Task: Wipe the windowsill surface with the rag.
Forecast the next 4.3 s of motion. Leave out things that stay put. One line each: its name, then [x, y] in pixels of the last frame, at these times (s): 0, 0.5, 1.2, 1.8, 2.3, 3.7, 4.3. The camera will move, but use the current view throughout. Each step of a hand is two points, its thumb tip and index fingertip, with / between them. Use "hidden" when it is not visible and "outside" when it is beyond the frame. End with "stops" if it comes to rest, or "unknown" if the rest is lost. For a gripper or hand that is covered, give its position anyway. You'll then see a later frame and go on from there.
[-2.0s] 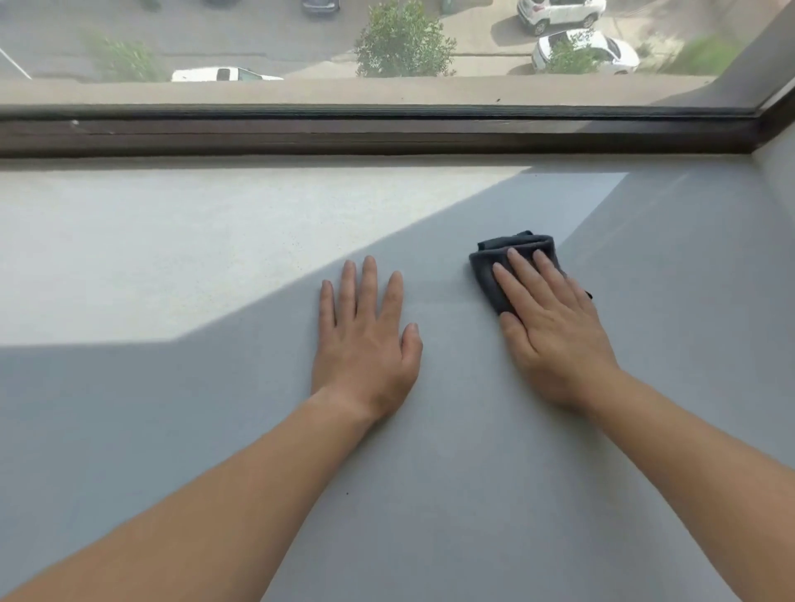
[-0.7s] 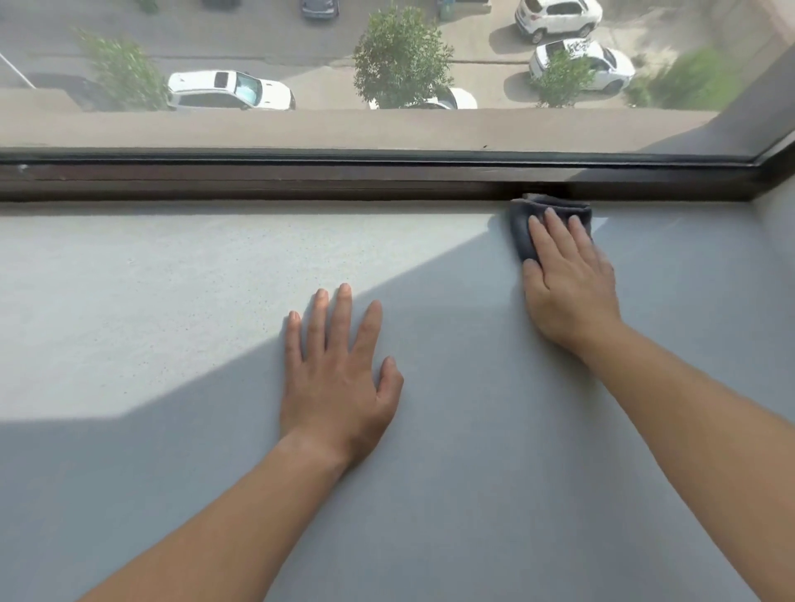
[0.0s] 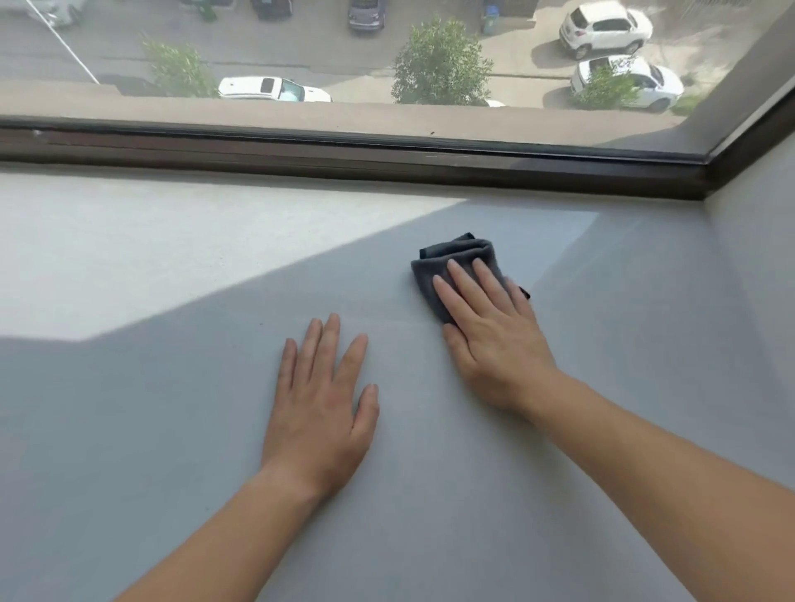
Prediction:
dark gray rag: [462, 278] [481, 308] [482, 385] [495, 403] [533, 437] [670, 542] [573, 443]
left hand: [368, 385]/[358, 335] [369, 388]/[357, 336] [354, 396]/[360, 344] [348, 464]/[349, 399] [349, 468]/[349, 400] [458, 517]/[452, 443] [463, 480]/[452, 418]
right hand: [447, 321]/[440, 274] [478, 353]/[467, 304] [453, 437]/[454, 376] [472, 441]/[471, 378] [501, 466]/[512, 408] [631, 582]/[646, 505] [548, 500]/[544, 430]

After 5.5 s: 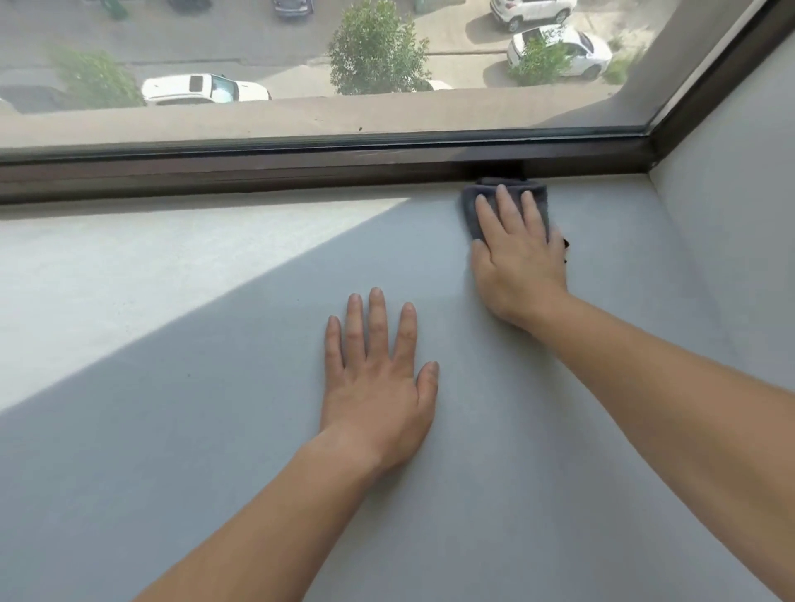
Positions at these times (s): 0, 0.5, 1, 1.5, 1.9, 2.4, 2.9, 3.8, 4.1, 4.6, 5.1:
dark gray rag: [508, 217] [569, 210] [579, 224] [659, 246] [560, 267] [579, 296] [598, 329] [645, 372] [634, 411] [692, 458] [675, 477]
left hand: [429, 358]/[402, 294] [475, 310]/[446, 251] [498, 308]/[469, 249] [495, 306]/[471, 248] [501, 313]/[466, 255] [504, 366]/[473, 308] [507, 367]/[476, 304] [521, 420]/[496, 363] [526, 457]/[502, 379] [526, 458]/[503, 383] [558, 527]/[526, 435]
right hand: [480, 238]/[486, 196] [539, 234]/[545, 192] [559, 253]/[560, 208] [629, 268]/[642, 226] [545, 310]/[532, 264] [574, 346]/[556, 296] [593, 380]/[578, 325] [645, 427]/[630, 366] [610, 468]/[603, 402] [665, 517]/[659, 443] [666, 542]/[648, 466]

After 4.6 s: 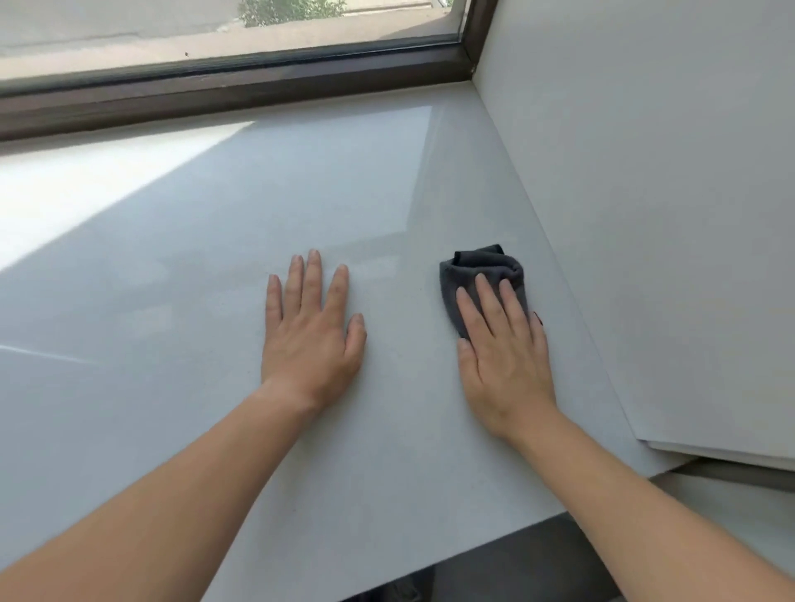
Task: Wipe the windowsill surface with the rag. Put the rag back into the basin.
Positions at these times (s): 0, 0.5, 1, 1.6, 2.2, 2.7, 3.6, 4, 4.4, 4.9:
dark gray rag: [484, 293] [474, 310] [501, 335] [568, 360] [411, 509] outside hidden hidden hidden hidden
left hand: [354, 314]/[338, 262] [378, 357]/[355, 297] [378, 359]/[354, 298] [416, 418]/[404, 354] [287, 527]/[291, 467] outside/[142, 517] unknown
right hand: [467, 340]/[465, 289] [467, 358]/[459, 309] [501, 383]/[489, 330] [554, 407]/[554, 350] [382, 583]/[394, 502] outside/[194, 590] unknown

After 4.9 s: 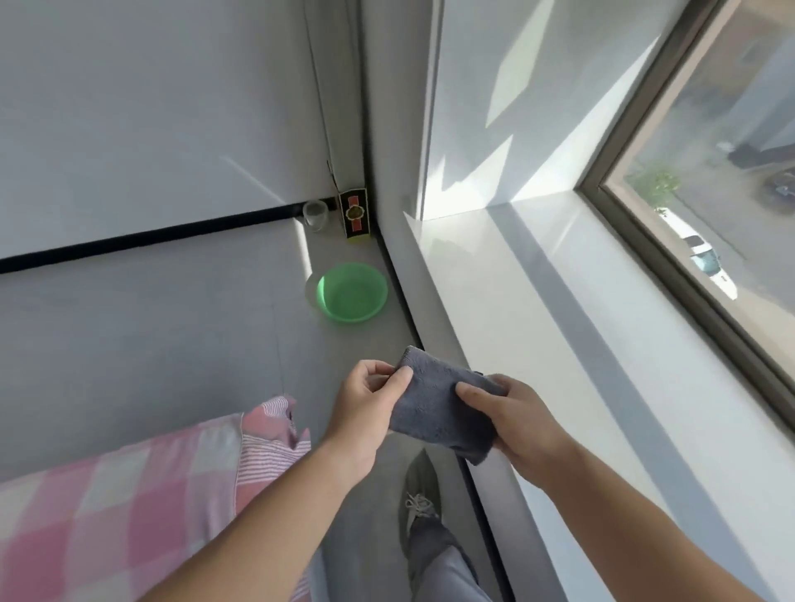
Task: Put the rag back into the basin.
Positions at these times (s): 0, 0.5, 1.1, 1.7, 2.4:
dark gray rag: [442, 403] [323, 223] [311, 162] [316, 195] [341, 285]
left hand: [409, 368]/[397, 374] [295, 204]/[290, 215] [294, 144]/[290, 152] [314, 179]/[314, 186] [340, 277]/[340, 275]
right hand: [457, 389]/[461, 393] [338, 209]/[336, 218] [326, 159]/[328, 163] [328, 199]/[331, 203] [349, 289]/[352, 288]

